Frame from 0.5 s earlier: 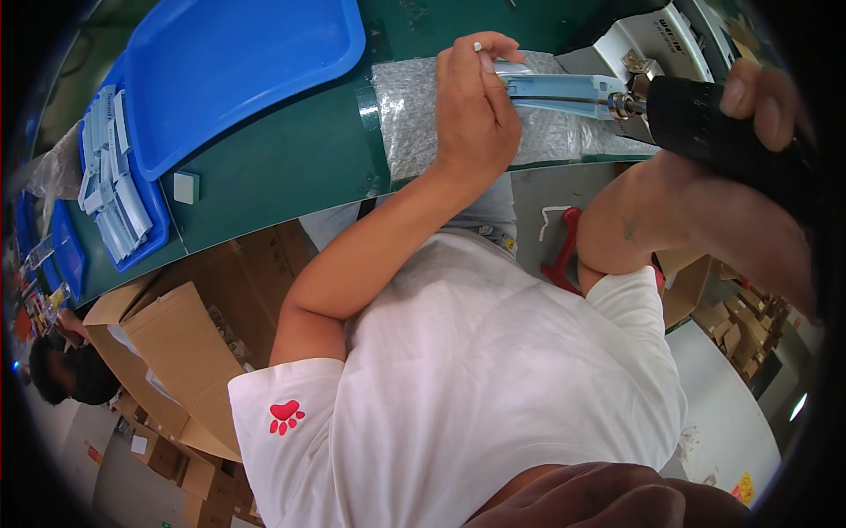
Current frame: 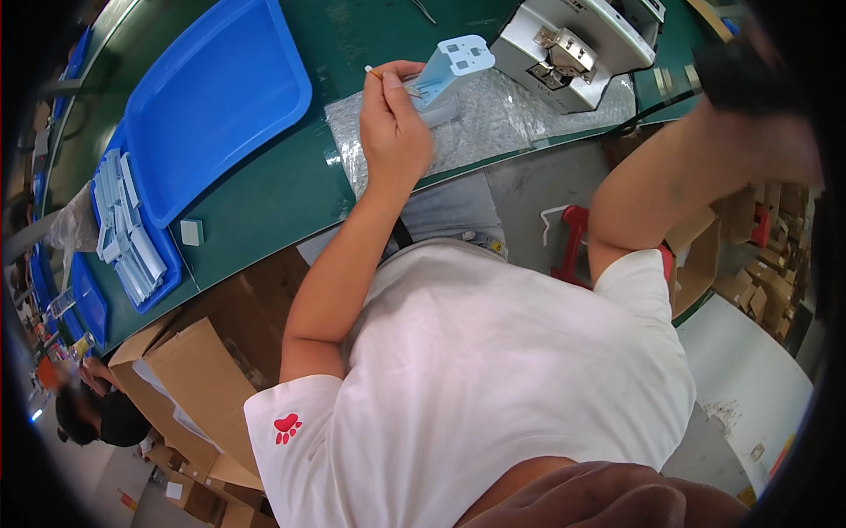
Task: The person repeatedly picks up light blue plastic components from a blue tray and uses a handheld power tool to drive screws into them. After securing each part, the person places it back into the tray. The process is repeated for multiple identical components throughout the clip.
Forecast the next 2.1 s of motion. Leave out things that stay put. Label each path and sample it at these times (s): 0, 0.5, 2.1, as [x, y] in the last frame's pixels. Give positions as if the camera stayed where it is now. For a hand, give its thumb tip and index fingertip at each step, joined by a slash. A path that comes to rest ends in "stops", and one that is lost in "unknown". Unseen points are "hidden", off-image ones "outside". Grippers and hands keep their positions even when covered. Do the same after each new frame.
light blue plastic component: [444, 71] [482, 92] [502, 81]
thin stick with white tip: [375, 74] [399, 76] [425, 65]
left hand: [394, 74]/[416, 67] [417, 77]/[437, 81] [432, 73]/[447, 77]

